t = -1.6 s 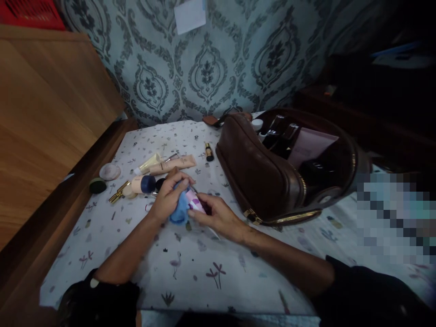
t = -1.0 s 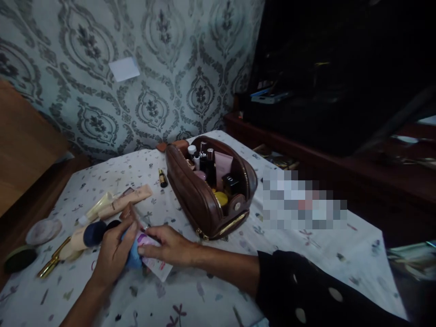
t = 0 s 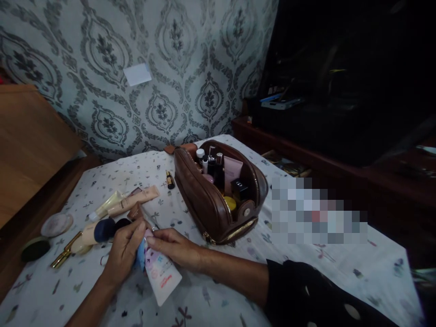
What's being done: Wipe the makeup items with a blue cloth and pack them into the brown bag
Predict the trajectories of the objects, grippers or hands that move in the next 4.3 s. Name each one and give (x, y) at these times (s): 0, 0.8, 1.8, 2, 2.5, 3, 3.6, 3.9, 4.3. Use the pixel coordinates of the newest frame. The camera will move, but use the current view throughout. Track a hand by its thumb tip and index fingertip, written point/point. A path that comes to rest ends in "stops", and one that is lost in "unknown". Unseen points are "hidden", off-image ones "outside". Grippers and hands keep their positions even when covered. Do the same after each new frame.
blue cloth: (140, 253) (143, 234) (130, 227) (140, 230) (132, 244) (141, 247) (132, 236) (132, 240) (136, 254)
pink and white tube with pink cap: (161, 272) (154, 236) (151, 227) (158, 228) (159, 235) (168, 230) (156, 228) (157, 225) (155, 234)
left hand: (147, 223)/(145, 243) (142, 221)/(145, 216) (124, 218)/(131, 213) (140, 231)/(144, 223) (150, 246)/(149, 238) (128, 258)/(130, 241) (131, 206)/(135, 215) (138, 211)/(142, 218) (152, 223)/(151, 233)
right hand: (147, 238)/(149, 250) (143, 247)/(149, 229) (163, 216)/(167, 220) (167, 217)/(173, 223) (154, 244)/(161, 234) (161, 240)/(174, 237) (160, 227)/(167, 227) (161, 226)/(161, 217) (157, 232)/(154, 217)

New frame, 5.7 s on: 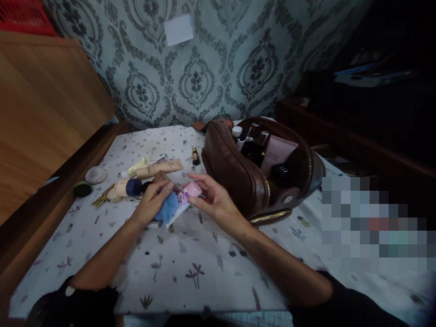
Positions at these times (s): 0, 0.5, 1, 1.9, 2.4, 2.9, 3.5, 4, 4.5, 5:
blue cloth: (168, 209) (172, 225) (171, 217) (169, 205) (169, 212) (169, 210) (166, 216) (166, 218) (202, 207) hidden
pink and white tube with pink cap: (185, 199) (192, 228) (194, 216) (189, 212) (187, 213) (195, 224) (191, 227) (192, 234) (229, 255) outside
left hand: (175, 183)/(176, 195) (182, 209)/(191, 200) unknown
right hand: (187, 198)/(187, 177) (190, 209)/(182, 186) (188, 215)/(185, 230) (177, 215)/(185, 224) (181, 220)/(181, 211) (181, 204)/(176, 216) (178, 204)/(176, 220) (178, 208)/(176, 216) (241, 242)/(215, 199) unknown

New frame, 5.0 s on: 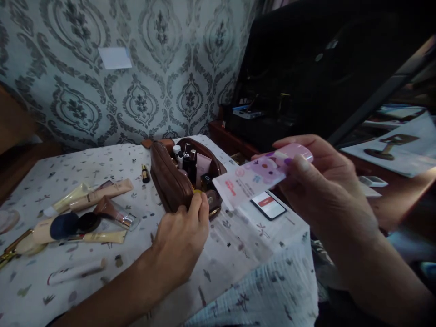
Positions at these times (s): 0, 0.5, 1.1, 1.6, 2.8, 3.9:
pink and white tube with pink cap: (260, 174) (222, 174) (215, 188) (215, 191) (213, 191) (214, 188)
left hand: (185, 223)/(201, 195) (199, 253)/(216, 237) (193, 233)/(206, 212) (193, 233)/(206, 213) (190, 230)/(206, 213) (188, 228)/(202, 212)
right hand: (283, 155)/(278, 149) (208, 170)/(227, 168) (208, 193)/(215, 188) (209, 192)/(215, 190) (212, 186)/(212, 188) (227, 206)/(221, 187)

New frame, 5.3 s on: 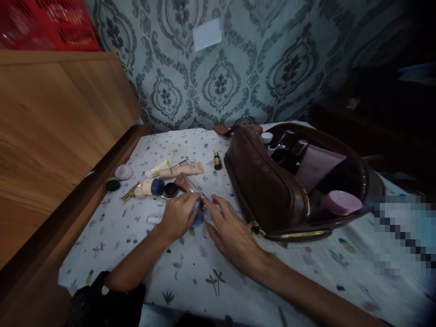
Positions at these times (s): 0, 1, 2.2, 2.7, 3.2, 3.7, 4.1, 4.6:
blue cloth: (198, 214) (172, 192) (199, 208) (201, 229) (212, 227) (217, 232) (222, 232) (218, 231)
small jar with black lid: (171, 190) (175, 189) (203, 209) (200, 219) (207, 209) (209, 212) (213, 210) (214, 202)
left hand: (197, 204)/(200, 200) (177, 192)/(175, 184) (198, 204)/(204, 194) (214, 195)/(208, 189) (207, 200)/(209, 194) (209, 206)/(209, 201) (213, 198)/(212, 203) (213, 200)/(216, 191)
right hand: (211, 221)/(202, 201) (209, 218)/(200, 199) (202, 220)/(206, 200) (203, 233)/(204, 213) (215, 221)/(205, 203) (221, 209)/(211, 205) (229, 214)/(215, 208) (211, 218)/(214, 196)

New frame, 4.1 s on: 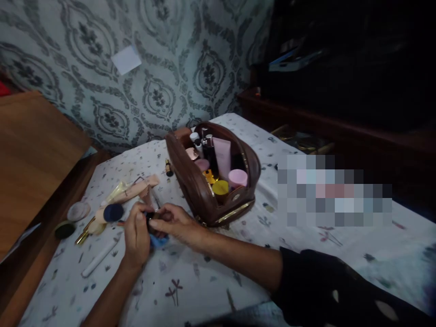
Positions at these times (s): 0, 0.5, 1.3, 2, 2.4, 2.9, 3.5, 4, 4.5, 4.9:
blue cloth: (159, 240) (157, 240) (162, 244) (158, 233) (156, 237) (137, 231) (145, 220) (144, 229) (125, 221) (111, 222)
small jar with black lid: (153, 222) (153, 214) (159, 216) (165, 212) (165, 216) stops
slim yellow tube: (118, 229) (118, 229) (118, 229) (118, 229) (118, 229) (118, 229) (118, 229) (118, 229) (118, 229) (132, 230)
left hand: (140, 212)/(151, 215) (143, 213)/(155, 202) (152, 217)/(158, 204) (152, 211)/(155, 208) (152, 215)/(157, 213) (126, 210)/(132, 205) (149, 210)/(147, 207) (151, 215)/(143, 202) (116, 204)/(121, 201) (103, 207)/(111, 203)
right hand: (149, 223)/(156, 219) (146, 231)/(153, 208) (154, 230)/(154, 210) (164, 223)/(163, 210) (165, 222)/(162, 217) (167, 224)/(158, 211) stops

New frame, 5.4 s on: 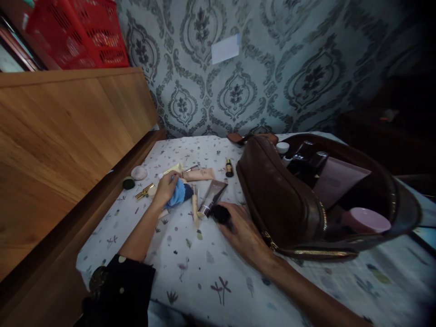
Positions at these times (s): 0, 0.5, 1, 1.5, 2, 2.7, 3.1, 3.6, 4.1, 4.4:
blue cloth: (176, 193) (170, 179) (165, 189) (166, 190) (187, 210) (208, 223) (218, 224) (210, 212) (197, 198) (203, 197)
small jar with black lid: (220, 214) (220, 215) (221, 215) (220, 215) (219, 215) (225, 208) hidden hidden hidden (208, 215)
pale yellow tube with white cap: (174, 169) (174, 169) (174, 169) (172, 162) (199, 176) (215, 184) (228, 190) (230, 188) (215, 206) (215, 210)
left hand: (177, 175)/(182, 177) (167, 167)/(170, 166) (170, 176)/(168, 172) (172, 169)/(170, 173) (198, 187)/(196, 185) (218, 193)/(210, 190) (222, 195)/(224, 193) (211, 198)/(214, 195) (198, 190)/(197, 182) (203, 196)/(204, 189)
right hand: (222, 222)/(215, 206) (222, 222)/(215, 206) (222, 223)/(216, 207) (220, 222)/(216, 206) (220, 224)/(214, 207) (222, 214)/(218, 198) (222, 206)/(217, 202) (231, 197)/(228, 200) (219, 208)/(216, 217) (216, 209)/(216, 218)

